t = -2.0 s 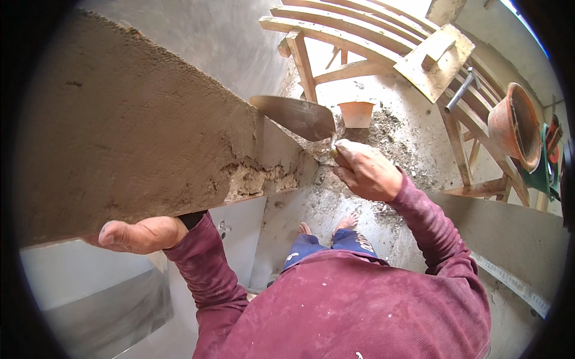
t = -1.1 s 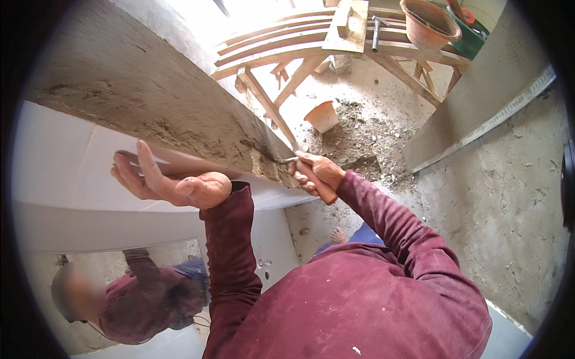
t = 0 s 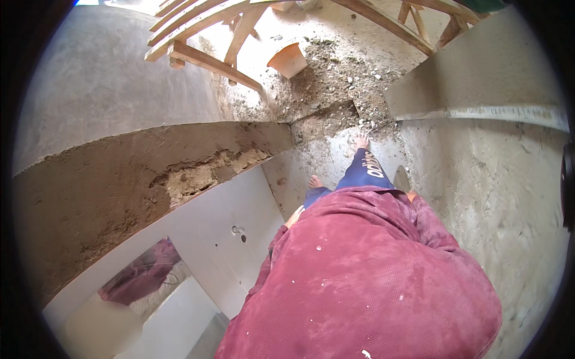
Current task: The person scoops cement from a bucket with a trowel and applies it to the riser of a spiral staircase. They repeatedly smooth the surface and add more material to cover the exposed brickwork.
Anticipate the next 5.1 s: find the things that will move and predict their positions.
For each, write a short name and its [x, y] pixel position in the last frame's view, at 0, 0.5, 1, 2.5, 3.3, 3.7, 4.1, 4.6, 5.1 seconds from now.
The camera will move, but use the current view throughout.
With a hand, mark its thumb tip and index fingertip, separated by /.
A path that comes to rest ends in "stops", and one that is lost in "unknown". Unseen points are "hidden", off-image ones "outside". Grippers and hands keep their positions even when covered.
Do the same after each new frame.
steel trowel with orange handle: [402, 181] [365, 125] [354, 189] [282, 120] [302, 114] [299, 131] [303, 136] [298, 139] [289, 139]
left hand: [305, 219]/[304, 208] [323, 210]/[323, 212] [353, 238]/[348, 240] [245, 172]/[236, 177] [248, 171]/[238, 171] [248, 163]/[237, 173] [253, 161]/[238, 174] [248, 167]/[237, 176] [245, 176]/[238, 173]
right hand: [400, 200]/[401, 199] [375, 142]/[381, 142] [389, 195]/[382, 194] [302, 109]/[302, 107] [315, 122]/[314, 119] [308, 131]/[311, 134] [310, 134]/[310, 140] [306, 137]/[305, 144] [296, 139]/[295, 145]

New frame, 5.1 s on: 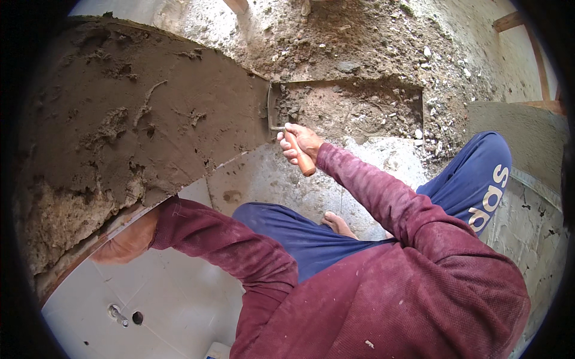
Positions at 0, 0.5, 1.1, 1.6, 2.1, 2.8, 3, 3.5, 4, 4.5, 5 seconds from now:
steel trowel with orange handle: [271, 120] [260, 136] [315, 155] [315, 147] [305, 153] [298, 130] [284, 131] [273, 126] [273, 129] [285, 112] [263, 123]
left hand: [89, 243]/[77, 222] [82, 226]/[76, 227] [85, 229]/[77, 222] [89, 236]/[82, 222] [95, 220]/[81, 226] [90, 235]/[78, 225] [88, 240]/[76, 225] [96, 245]/[80, 226] [94, 242]/[81, 223] [90, 231]/[80, 235] [85, 212]/[73, 237]
right hand: [286, 124]/[280, 138] [282, 148]/[277, 165] [331, 154]/[334, 150] [333, 154]/[335, 166] [313, 157]/[311, 177] [311, 133]/[308, 152] [296, 132]/[295, 150] [284, 133]/[286, 146] [284, 139]/[287, 154] [298, 119]/[300, 134] [270, 135]/[269, 155]

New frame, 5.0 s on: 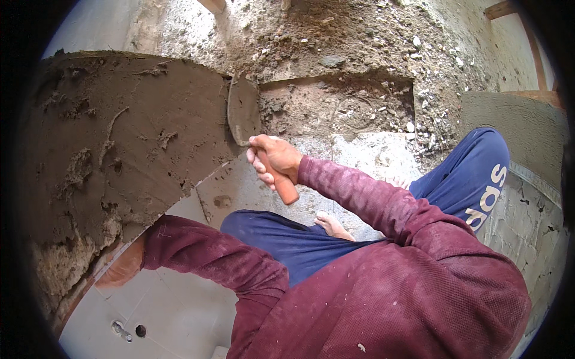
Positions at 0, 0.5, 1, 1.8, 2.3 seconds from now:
steel trowel with orange handle: [243, 129] [271, 128] [255, 129] [261, 114] [236, 131]
left hand: [76, 242]/[68, 265] [77, 221]/[68, 258] [82, 250]/[76, 262] [84, 253]/[80, 250] [88, 264]/[78, 246]
right hand: [252, 141]/[252, 162] [286, 132]/[286, 147] [271, 132]/[270, 148] [277, 119]/[277, 136] [251, 142]/[253, 163]

